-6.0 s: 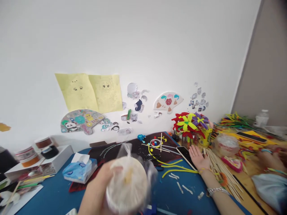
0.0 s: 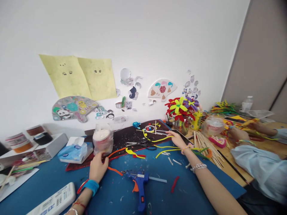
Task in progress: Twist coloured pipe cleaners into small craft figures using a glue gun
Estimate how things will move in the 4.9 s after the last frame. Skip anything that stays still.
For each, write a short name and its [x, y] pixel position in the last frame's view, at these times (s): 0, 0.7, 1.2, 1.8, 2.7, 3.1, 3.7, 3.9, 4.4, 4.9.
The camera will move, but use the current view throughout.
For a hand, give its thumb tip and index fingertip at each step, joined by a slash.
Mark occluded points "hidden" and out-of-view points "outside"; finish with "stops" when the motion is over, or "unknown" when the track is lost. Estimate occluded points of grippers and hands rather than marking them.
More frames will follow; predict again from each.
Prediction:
orange pipe cleaner: [110, 155] [109, 155] [104, 156] [98, 158] [112, 153] [120, 155] [124, 167] [118, 160] [122, 167] [106, 162]
yellow pipe cleaner: [156, 141] [173, 126] [165, 125] [162, 127] [145, 141] [145, 150] [153, 174] [140, 156] [169, 129] [166, 131]
left hand: [107, 157]/[106, 153] [108, 158]/[107, 159] unknown
right hand: [170, 137]/[165, 132] [186, 132]/[189, 128] [182, 132]/[183, 127] [177, 133]/[175, 129] [165, 148]/[161, 146] [164, 152]/[166, 152] [161, 150]/[157, 146] [159, 145]/[153, 144] [158, 144]/[150, 143] [165, 134]/[160, 141]

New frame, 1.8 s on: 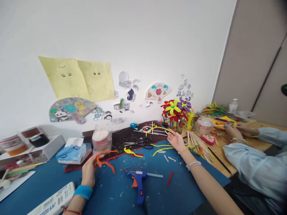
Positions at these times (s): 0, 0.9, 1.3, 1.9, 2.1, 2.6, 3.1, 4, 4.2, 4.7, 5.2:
orange pipe cleaner: [99, 158] [113, 152] [121, 154] [125, 164] [119, 158] [123, 165] [108, 161] [98, 151] [103, 163] [119, 154] [123, 156]
yellow pipe cleaner: [159, 128] [143, 141] [144, 148] [151, 170] [139, 155] [166, 129] [162, 132] [151, 128] [134, 141] [136, 151] [139, 166]
left hand: [98, 155]/[101, 153] [109, 161]/[114, 156] [113, 166]/[120, 156] [120, 167]/[120, 152] [117, 165]/[116, 150] [116, 165]/[119, 152] [104, 157]/[107, 155] [103, 160]/[106, 150] [115, 169]/[125, 165] [119, 166]/[123, 154] [123, 169]/[126, 156]
right hand: [173, 133]/[171, 129] [162, 146]/[159, 145] [161, 149]/[163, 150] [159, 148]/[155, 145] [157, 144]/[151, 143] [156, 143]/[149, 142] [162, 134]/[158, 140] [156, 141]/[152, 140] [152, 147]/[150, 147] [153, 150]/[150, 151] [154, 155]/[150, 156]

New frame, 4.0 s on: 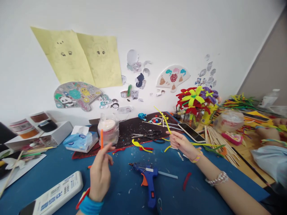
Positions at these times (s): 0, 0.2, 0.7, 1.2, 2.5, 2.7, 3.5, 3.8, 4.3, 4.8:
orange pipe cleaner: [102, 145] [108, 159] [126, 149] [131, 151] [136, 158] stops
yellow pipe cleaner: [165, 121] [143, 134] [145, 145] [149, 163] [149, 156] [150, 156] [149, 157] [150, 156] [149, 157] [148, 159]
left hand: [107, 156]/[111, 144] [121, 167]/[133, 163] [126, 163]/[132, 150] [131, 167]/[135, 152] [139, 172]/[144, 157] [138, 172]/[144, 158] [136, 169]/[141, 156] [137, 169]/[143, 157] [137, 168]/[142, 155] [138, 168]/[140, 163]
right hand: [171, 136]/[165, 134] [166, 143]/[162, 142] [167, 147]/[162, 147] [169, 154]/[163, 154] stops

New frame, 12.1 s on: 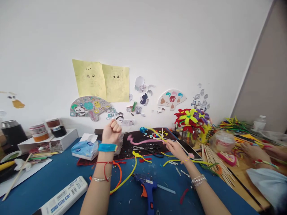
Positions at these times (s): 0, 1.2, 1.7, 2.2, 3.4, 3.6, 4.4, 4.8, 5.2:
pink pipe cleaner: [144, 142] [148, 132] [149, 132] [148, 134] [142, 134] [143, 131] [151, 113] [163, 99] [155, 102]
left hand: [115, 120]/[112, 124] [134, 121]/[135, 123] [132, 120]/[132, 119] [129, 121]/[130, 119] [124, 120]/[124, 119] [126, 118]/[126, 117] [152, 130]/[154, 129] [146, 127]/[147, 126] [148, 126]/[145, 125]
right hand: [167, 143]/[164, 145] [165, 143]/[163, 146] [165, 143]/[162, 146] [164, 144]/[162, 148] [160, 147]/[158, 151] [166, 144]/[162, 146] [160, 133]/[151, 132] [156, 121]/[150, 122] [151, 123]/[149, 121]

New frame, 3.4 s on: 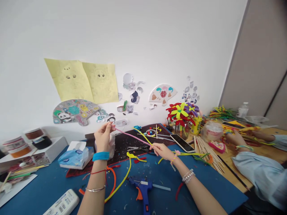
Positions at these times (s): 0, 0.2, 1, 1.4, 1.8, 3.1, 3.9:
yellow pipe cleaner: [143, 136] [152, 132] hidden hidden hidden [154, 137] hidden
pink pipe cleaner: [132, 136] [133, 133] [137, 114] [149, 98] [142, 101] [132, 126] [119, 179]
left hand: [111, 124]/[112, 123] [111, 123]/[112, 120] [139, 133]/[141, 132] [133, 131]/[134, 129] [136, 128]/[134, 127] [108, 118]/[108, 118] [122, 123]/[123, 125]
right hand: [153, 146]/[151, 151] [158, 142]/[155, 144] [148, 135]/[140, 134] [143, 123]/[138, 124] [140, 125]/[138, 122] [153, 115]/[153, 122] [130, 130]/[123, 129]

